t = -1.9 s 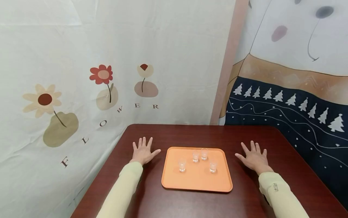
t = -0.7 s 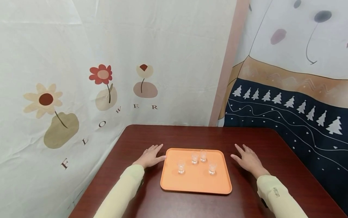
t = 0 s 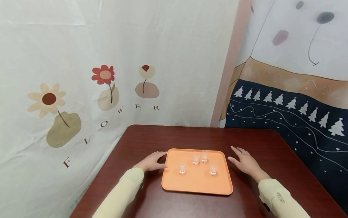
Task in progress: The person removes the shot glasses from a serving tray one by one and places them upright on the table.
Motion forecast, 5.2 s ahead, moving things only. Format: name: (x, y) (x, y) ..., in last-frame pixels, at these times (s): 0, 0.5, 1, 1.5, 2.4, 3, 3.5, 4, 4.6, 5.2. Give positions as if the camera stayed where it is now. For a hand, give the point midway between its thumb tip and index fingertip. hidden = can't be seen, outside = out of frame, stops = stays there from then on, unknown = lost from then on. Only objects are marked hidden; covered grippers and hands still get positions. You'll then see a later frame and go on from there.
clear shot glass: (214, 170) (214, 170) (214, 170) (214, 170) (214, 170) (216, 160) (230, 144) (235, 144) (232, 149) (232, 150)
right hand: (226, 153) (223, 155) (217, 159) (211, 166) (208, 168) (211, 158) (226, 143) (232, 144) (230, 149) (233, 146)

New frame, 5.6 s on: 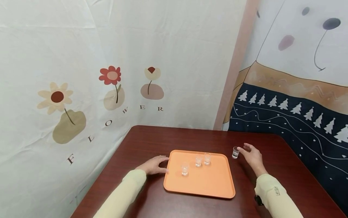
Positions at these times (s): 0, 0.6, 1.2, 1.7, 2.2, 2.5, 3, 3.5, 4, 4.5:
clear shot glass: (185, 171) (185, 171) (185, 171) (185, 171) (185, 171) (185, 171) (185, 170) (186, 170) (188, 167) (199, 150)
right hand: (238, 146) (232, 146) (217, 154) (206, 160) (191, 164) (183, 168) (180, 167) (180, 168) (182, 164) (194, 149)

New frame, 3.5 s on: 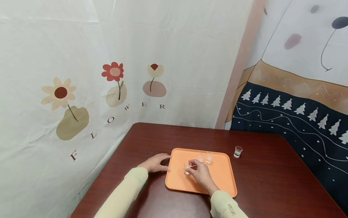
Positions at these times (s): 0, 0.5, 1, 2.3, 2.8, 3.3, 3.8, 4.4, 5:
clear shot glass: (188, 168) (190, 165) (202, 149) (237, 148) (242, 157) (239, 159) stops
right hand: (182, 167) (184, 163) (197, 148) (234, 147) (239, 155) (237, 158) (239, 153) (231, 144) (208, 153)

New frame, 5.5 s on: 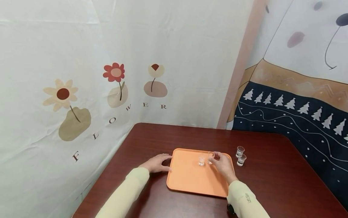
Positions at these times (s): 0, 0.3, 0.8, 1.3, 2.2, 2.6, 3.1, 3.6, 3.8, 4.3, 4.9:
clear shot glass: (211, 159) (212, 159) (218, 159) (229, 161) (243, 168) stops
right hand: (207, 156) (208, 157) (214, 157) (225, 159) (240, 166) (241, 165) (245, 157) (236, 146) (229, 146) (211, 152) (200, 157)

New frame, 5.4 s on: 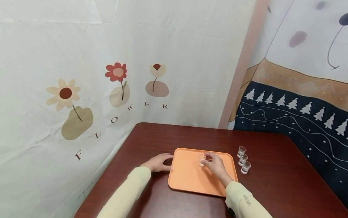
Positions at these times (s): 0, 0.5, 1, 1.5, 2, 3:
clear shot glass: (203, 161) (203, 162) (209, 161) (218, 162) (232, 167) (246, 177)
right hand: (198, 158) (198, 159) (204, 159) (214, 160) (227, 165) (242, 175)

